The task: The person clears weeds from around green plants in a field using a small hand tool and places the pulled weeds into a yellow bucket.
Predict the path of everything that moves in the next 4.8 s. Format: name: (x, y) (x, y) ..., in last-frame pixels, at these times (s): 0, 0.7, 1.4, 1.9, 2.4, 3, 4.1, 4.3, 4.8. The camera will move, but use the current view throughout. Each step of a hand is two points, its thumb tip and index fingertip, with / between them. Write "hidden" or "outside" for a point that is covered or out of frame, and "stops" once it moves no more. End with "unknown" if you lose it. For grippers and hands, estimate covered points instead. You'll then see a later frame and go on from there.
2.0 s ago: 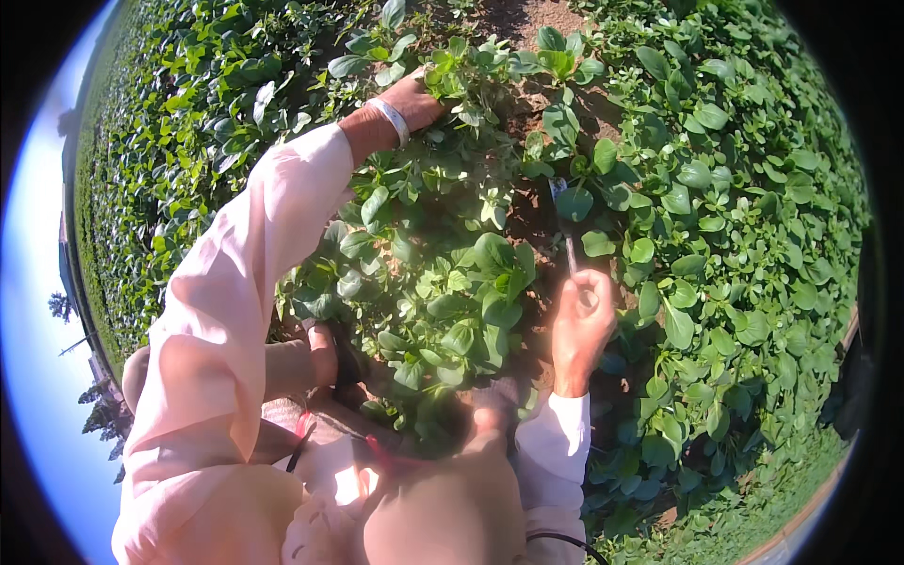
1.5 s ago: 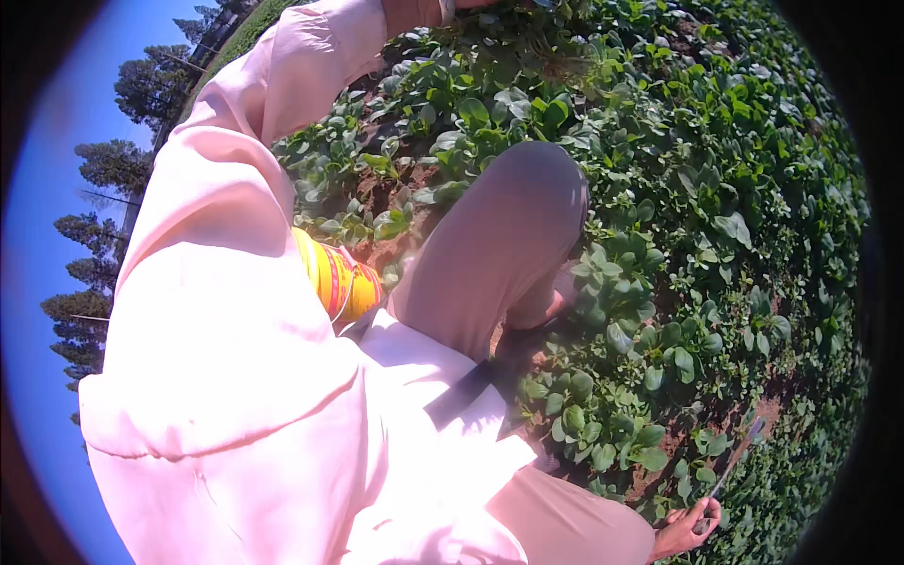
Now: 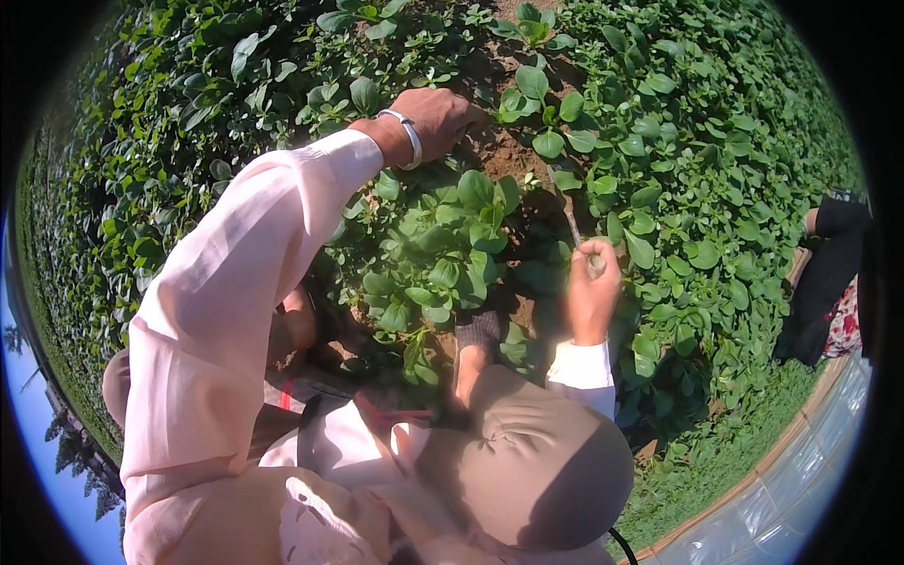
small metal weeding tool: (572, 222) (531, 216) (514, 247) (502, 258) (518, 248) (534, 243) (532, 231) (478, 229) (469, 242)
bunch of leafy weeds: hidden (451, 124) (455, 232) (470, 213) (403, 149) (474, 197) (388, 153) (371, 173) (410, 190)
left hand: (461, 131)/(470, 126) (458, 147)/(445, 131) (430, 256)/(442, 240) (434, 227)/(455, 194) (421, 182)/(422, 172) (467, 212)/(472, 201) (399, 165)/(403, 166) (375, 183)/(376, 181) (400, 210)/(398, 188)
right hand: (578, 252)/(582, 252) (543, 254)/(549, 251) (539, 283)/(540, 271) (505, 266)/(506, 256) (540, 289)/(544, 280) (550, 278)/(550, 266) (550, 265)/(554, 259) (505, 264)/(505, 251) (482, 268)/(481, 253)

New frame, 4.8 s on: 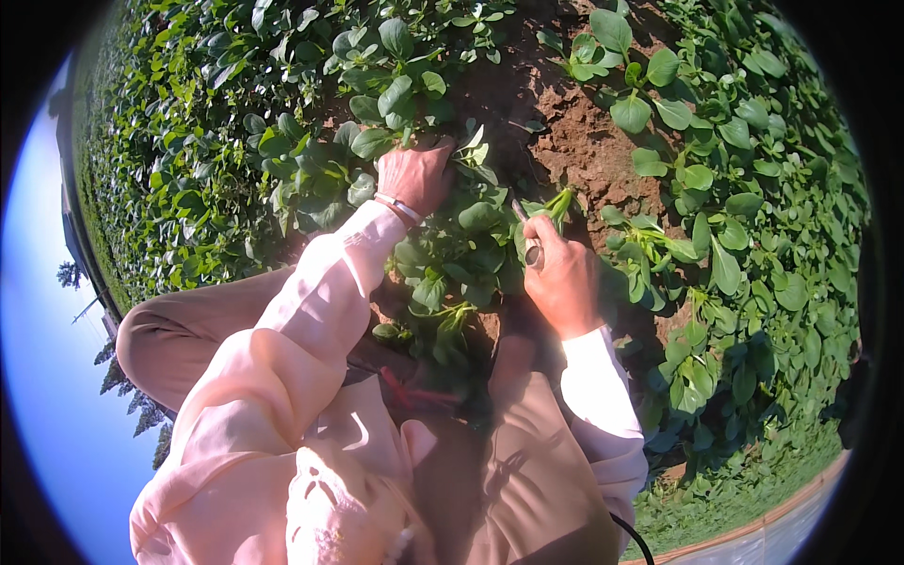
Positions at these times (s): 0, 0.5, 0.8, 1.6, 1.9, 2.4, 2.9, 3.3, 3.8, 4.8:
small metal weeding tool: (523, 220) (533, 227) (525, 259) (539, 231) (535, 228) (512, 240) (553, 258) (548, 254) (532, 249) (516, 252)
bunch of leafy weeds: (463, 148) (464, 149) (431, 155) (507, 182) (406, 163) (416, 162) (398, 153) (489, 208) (465, 197) (421, 208)
left hand: (451, 171)/(449, 144) (453, 162)/(456, 149) (424, 173)/(422, 158) (489, 202)/(482, 173) (420, 182)/(419, 172) (424, 175)/(410, 160) (432, 181)/(434, 167) (492, 232)/(469, 224) (472, 226)/(480, 218) (429, 228)/(432, 212)
right hand: (535, 253)/(535, 237) (545, 255)/(550, 251) (547, 293)/(544, 281) (552, 272)/(550, 257) (558, 276)/(559, 261) (508, 244)/(509, 236) (569, 301)/(567, 284) (570, 294)/(564, 276) (555, 265)/(550, 257) (548, 285)/(540, 271)

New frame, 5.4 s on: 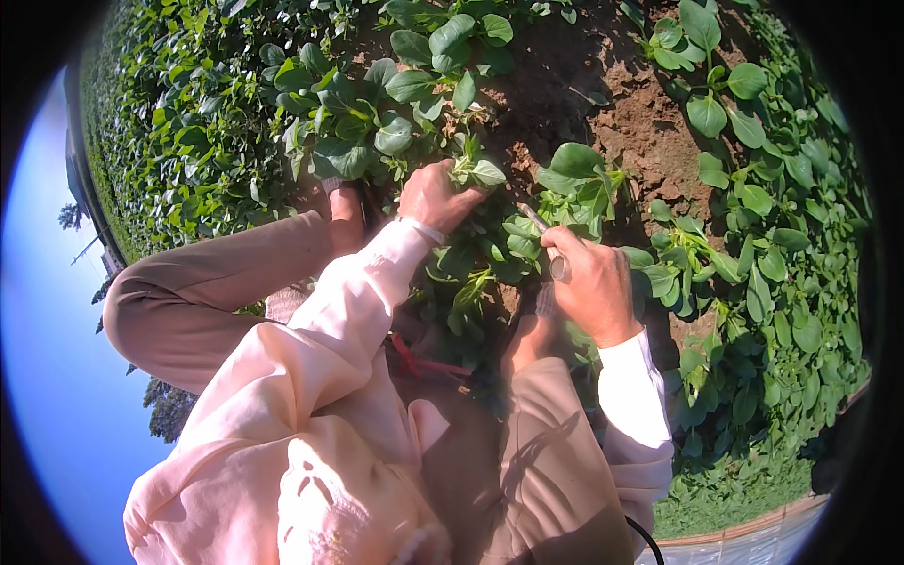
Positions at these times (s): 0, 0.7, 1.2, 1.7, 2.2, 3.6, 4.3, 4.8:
small metal weeding tool: (540, 226) (538, 212) (532, 207) (495, 213) (490, 214) (544, 181) (526, 164) (482, 217)
bunch of leafy weeds: (473, 167) (421, 159) (417, 151) (409, 153) (406, 159) (413, 108) (471, 95) (414, 168)
left hand: (474, 186)/(456, 177) (435, 174)/(439, 162) (436, 186)/(431, 167) (419, 178)/(411, 163) (411, 179)/(403, 166) (420, 123)/(401, 109) (457, 112)/(455, 101) (398, 186)/(390, 164)
right hand: (557, 257)/(549, 239) (568, 264)/(562, 243) (559, 263)/(553, 242) (506, 241)/(501, 223) (508, 247)/(502, 236) (560, 232)/(562, 216) (537, 199)/(536, 180) (506, 256)/(496, 240)

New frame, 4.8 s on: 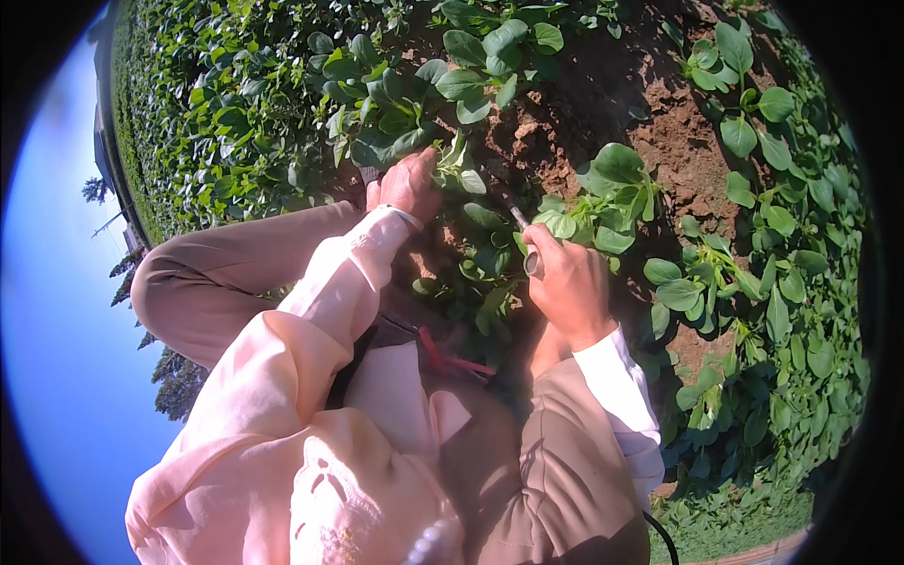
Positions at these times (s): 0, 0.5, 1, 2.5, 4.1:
small metal weeding tool: (520, 219) (513, 212) (524, 247) (603, 263) (569, 268)
bunch of leafy weeds: (453, 167) (426, 188) (459, 192) (538, 204) (535, 206)
left hand: (436, 183)/(430, 161) (425, 191)/(426, 180) (461, 209)/(452, 198) (521, 218)/(519, 204) (516, 224)/(505, 213)
right hand: (541, 259)/(532, 242) (543, 259)/(534, 238) (530, 252)/(523, 239) (621, 308)/(615, 285) (580, 294)/(576, 283)

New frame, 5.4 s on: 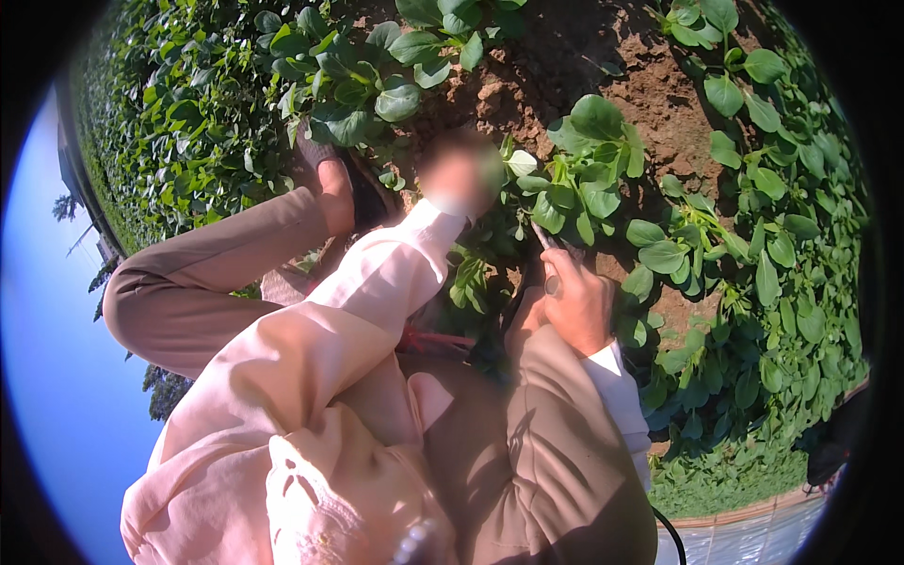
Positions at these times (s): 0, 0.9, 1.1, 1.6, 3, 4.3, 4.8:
small metal weeding tool: (544, 243) (526, 204) (476, 189) (447, 173) (416, 174) (406, 152) (417, 141)
bunch of leafy weeds: (508, 172) (415, 221) (400, 211) (372, 171) (402, 161) (345, 158) (364, 127)
left hand: (478, 191)/(462, 182) (409, 210)/(419, 190) (379, 203)/(381, 188) (371, 170)/(363, 164) (381, 134)/(375, 140) (339, 168)/(350, 149) (347, 141)/(351, 115)
right hand: (550, 271)/(548, 260) (557, 253)/(555, 244) (507, 229)/(500, 214) (472, 209)/(459, 187) (432, 176)/(416, 159) (420, 168)/(408, 155) (444, 170)/(424, 150)

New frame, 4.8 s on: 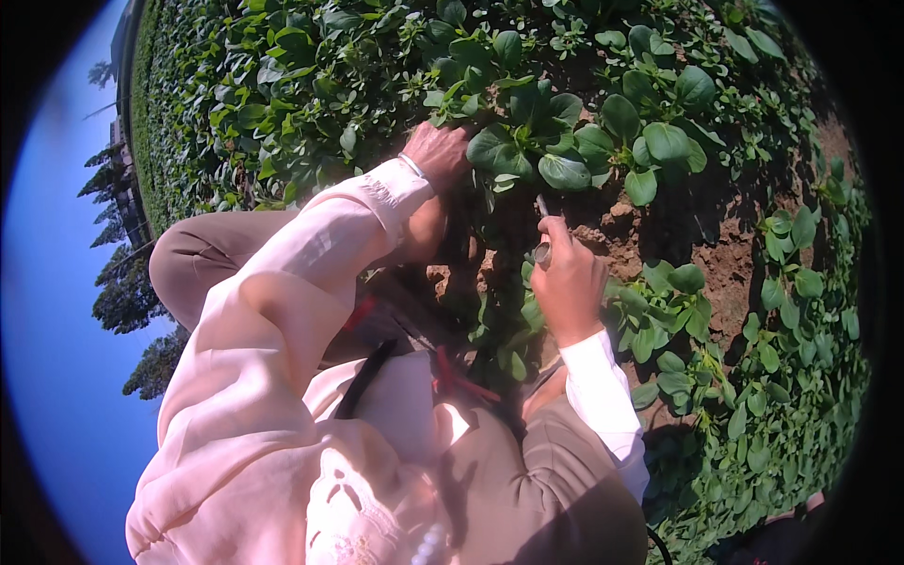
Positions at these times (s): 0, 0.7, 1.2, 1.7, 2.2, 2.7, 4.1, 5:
small metal weeding tool: (542, 219) (535, 199) (568, 219) (575, 230) (564, 306) (566, 306) (676, 321) (608, 556)
bunch of leafy weeds: (480, 167) (497, 167) (127, 205) hidden hidden hidden hidden hidden
left hand: (459, 171)/(473, 148) (472, 167)/(480, 151) (128, 202)/(109, 185) (255, 390)/(248, 379) (384, 191)/(401, 177) (514, 236)/(505, 226) (517, 202)/(519, 195) (549, 80)/(562, 77)
right hand: (553, 255)/(547, 231) (539, 203)/(536, 185) (576, 239)/(576, 231) (589, 254)/(589, 244) (583, 343)/(578, 324) (571, 319)/(569, 308) (675, 374)/(677, 370) (618, 542)/(633, 533)

